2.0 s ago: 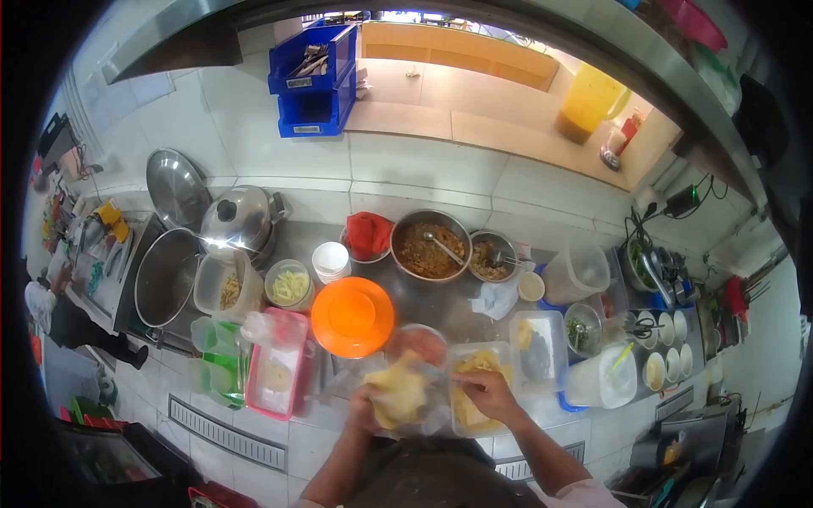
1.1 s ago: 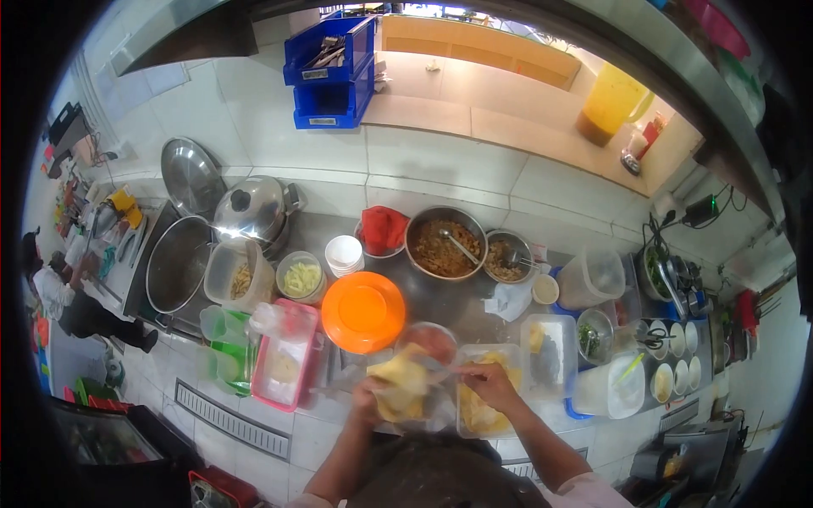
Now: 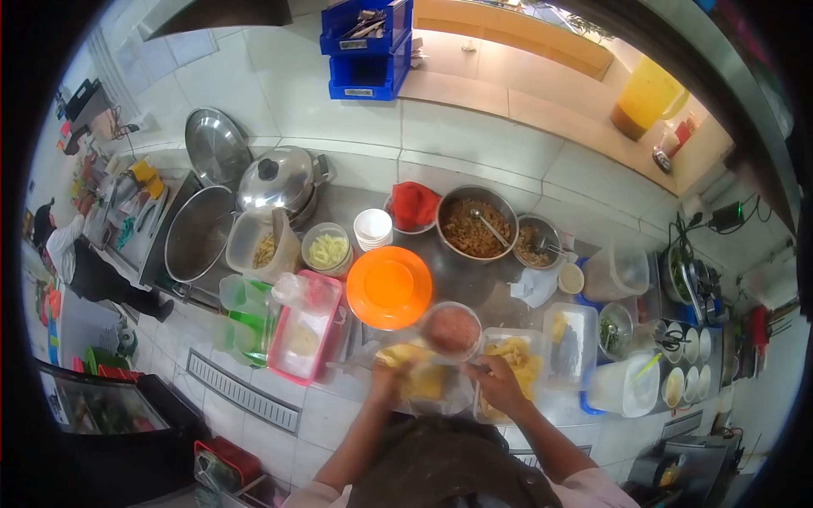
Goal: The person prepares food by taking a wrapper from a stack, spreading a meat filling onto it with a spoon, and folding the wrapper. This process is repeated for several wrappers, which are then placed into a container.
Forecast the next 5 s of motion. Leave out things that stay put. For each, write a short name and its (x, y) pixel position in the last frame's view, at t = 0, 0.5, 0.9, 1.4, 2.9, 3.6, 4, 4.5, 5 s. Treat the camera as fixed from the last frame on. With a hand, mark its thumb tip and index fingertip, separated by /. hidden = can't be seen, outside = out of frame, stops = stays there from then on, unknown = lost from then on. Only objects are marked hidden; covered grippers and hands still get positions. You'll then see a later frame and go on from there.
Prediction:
metal spoon: (455, 363) (447, 363) (463, 366) (444, 335) (493, 350) (443, 339) (443, 341) (445, 345) (450, 359)
thin stack of yellow wrappers: (400, 357) (399, 350) (406, 350) (413, 357) (418, 372) (386, 354) stops
yellow wonton wrapper with filling: (406, 352) (404, 344) (483, 402) hidden hidden hidden hidden hidden hidden
left hand: (413, 360)/(408, 344) (416, 352)/(410, 338) (411, 347)/(407, 337) (388, 343)/(401, 330) (371, 350)/(410, 323) (364, 353)/(390, 335) (364, 351)/(389, 338) (370, 346)/(394, 335) unknown
right hand: (468, 374)/(469, 372) (468, 378)/(457, 368) (486, 385)/(477, 376) (458, 349)/(457, 340) (440, 388)/(432, 365) (458, 358)/(454, 345) (455, 361)/(453, 350) (460, 365)/(459, 352) (464, 387)/(463, 371)

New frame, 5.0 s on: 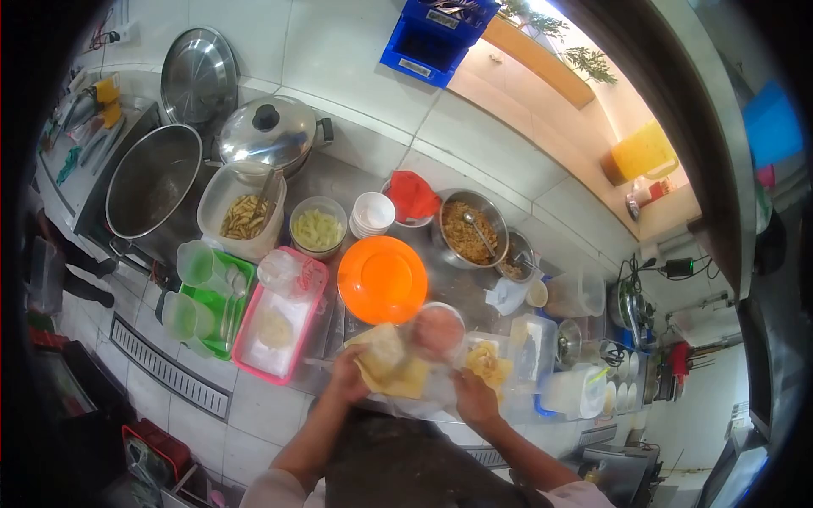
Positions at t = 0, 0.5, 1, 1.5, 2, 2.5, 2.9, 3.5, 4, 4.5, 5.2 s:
metal spoon: (436, 359) (431, 354) (444, 358) (455, 367) (465, 358) (454, 358) (435, 343) (426, 341) (429, 346) (439, 359) (450, 354)
thin stack of yellow wrappers: (383, 353) (381, 353) (386, 354) (407, 363) (410, 362) (379, 353) (371, 354) (386, 352) (384, 357) (394, 355) (404, 356)
yellow wonton wrapper with filling: (388, 345) (387, 345) (394, 346) (427, 355) (429, 352) (394, 341) (386, 342) (401, 340) (397, 345) (410, 346) (421, 345)
right hand: (457, 388)/(456, 372) (453, 377)/(452, 361) (465, 373)/(452, 366) (473, 374)/(465, 365) (484, 373)/(478, 361) (482, 374)/(474, 365) (458, 363)/(456, 360) (451, 364)/(448, 353) (457, 368)/(450, 357) (463, 370)/(453, 364) (473, 362)/(467, 353)

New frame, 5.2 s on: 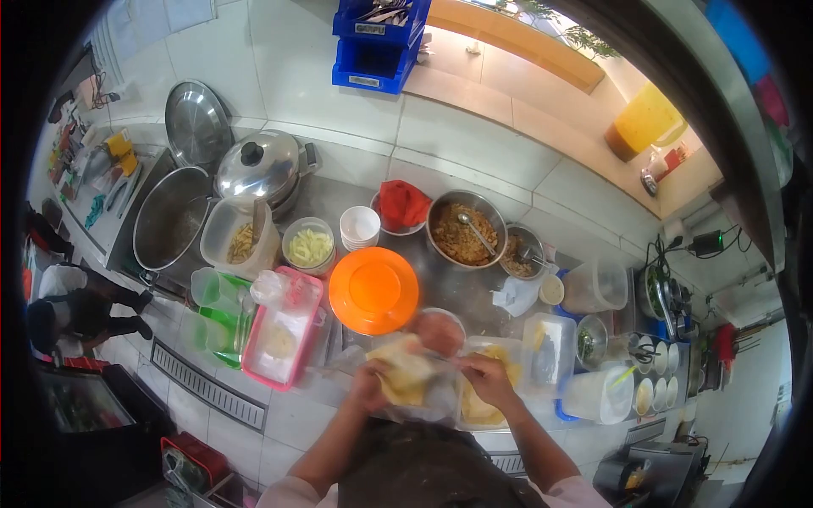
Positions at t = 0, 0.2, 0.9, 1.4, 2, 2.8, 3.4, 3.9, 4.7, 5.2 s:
thin stack of yellow wrappers: (400, 363) (405, 363) (399, 364) (369, 361) (489, 399) stops
thick stack of yellow wrappers: (406, 392) (406, 392) (406, 392) (406, 392) (406, 392) (406, 392) (396, 380) (396, 382) (389, 382) (387, 382)
left hand: (385, 367)/(408, 351) (395, 370)/(413, 355) (417, 362)/(417, 346) (380, 361)/(382, 341) (496, 414)/(498, 390) (381, 381)/(368, 371) (383, 376)/(369, 362) (382, 377)/(371, 371) (374, 391)/(364, 364) (377, 391)/(367, 369)
right hand: (463, 369)/(455, 359) (460, 369)/(453, 358) (451, 391)/(445, 381) (452, 375)/(446, 364) (531, 375)/(530, 366) (440, 408)/(441, 402) (414, 391)/(419, 383) (414, 386)/(424, 378) (397, 388)/(407, 374) (399, 387)/(407, 376)

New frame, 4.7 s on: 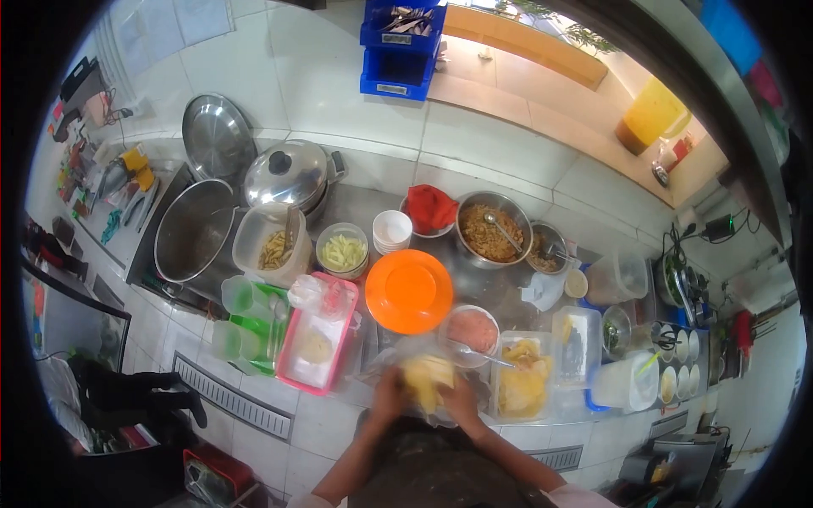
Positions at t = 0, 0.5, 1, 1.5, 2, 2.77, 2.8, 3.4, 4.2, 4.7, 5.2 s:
thick stack of yellow wrappers: (428, 380) (426, 379) (424, 380) (432, 379) (437, 382) (444, 381) (444, 380) (427, 377) (436, 389) (339, 452) (168, 466)
left hand: (411, 391)/(401, 364) (415, 391)/(403, 370) (415, 391)/(406, 379) (419, 386)/(409, 380) (422, 386)/(412, 380) (435, 371)/(425, 359) (436, 370)/(427, 359) (431, 397)/(430, 386) (429, 389)/(427, 362) (353, 448)/(340, 423) (186, 465)/(192, 443)
right hand: (435, 386)/(443, 372) (437, 385)/(444, 374) (436, 393)/(442, 375) (446, 386)/(449, 366) (449, 384)/(451, 361) (446, 384)/(449, 360) (446, 383)/(449, 360) (438, 377)/(452, 363) (459, 376)/(445, 364) (356, 445)/(347, 425) (173, 454)/(162, 444)

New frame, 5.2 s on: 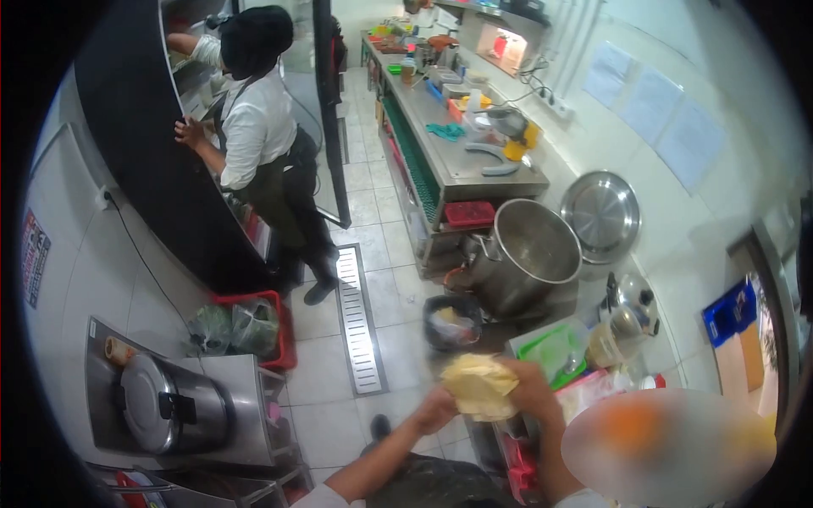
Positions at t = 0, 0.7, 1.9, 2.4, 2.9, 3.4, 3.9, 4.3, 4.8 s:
thick stack of yellow wrappers: (479, 386) (462, 272) (462, 236) (487, 202) (553, 173) (512, 220) (458, 265) (474, 336) (544, 502)
left hand: (453, 388)/(473, 379) (434, 251)/(470, 255) (463, 236)/(465, 227) (453, 185)/(485, 190) (447, 201)/(479, 206) (443, 203)/(480, 199) (430, 238)/(468, 251) (460, 321)/(483, 331) (542, 490)/(554, 498)
right hand: (494, 383)/(489, 365) (480, 262)/(476, 251) (466, 232)/(475, 230) (486, 202)/(490, 199) (544, 175)/(533, 165) (528, 200)/(516, 199) (474, 252)/(481, 259) (501, 331)/(510, 331) (565, 506)/(581, 501)

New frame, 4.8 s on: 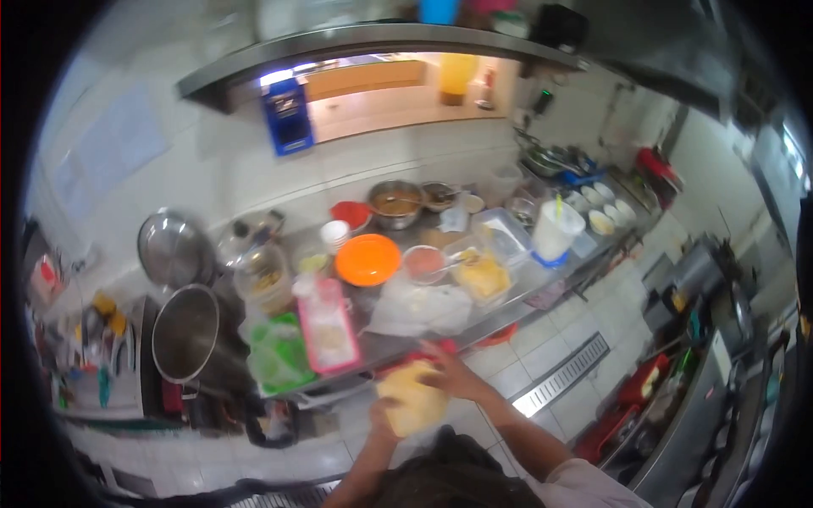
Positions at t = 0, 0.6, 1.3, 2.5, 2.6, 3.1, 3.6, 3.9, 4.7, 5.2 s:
metal spoon: (436, 271) (433, 251) (408, 255) (420, 257) (419, 250) (415, 250) (411, 242) (420, 234) (414, 258) (418, 239)
thick stack of yellow wrappers: (412, 396) (404, 317) (394, 305) (385, 285) (387, 285) (384, 289) (406, 281) (401, 278) (403, 281) (403, 289)
left hand: (395, 401)/(414, 377) (390, 320)/(396, 300) (384, 309)/(392, 295) (370, 292)/(378, 278) (371, 292)/(380, 279) (370, 295)/(379, 284) (386, 284)/(404, 275) (382, 281)/(398, 270) (397, 276)/(403, 275) (393, 288)/(403, 284)
right hand: (419, 373)/(421, 349) (439, 266)/(434, 262) (428, 278)/(427, 273) (448, 275)/(441, 278) (450, 269)/(441, 268) (439, 268)/(432, 273) (443, 272)/(429, 262) (453, 262)/(441, 250) (440, 279)/(434, 273) (438, 259)/(432, 257)

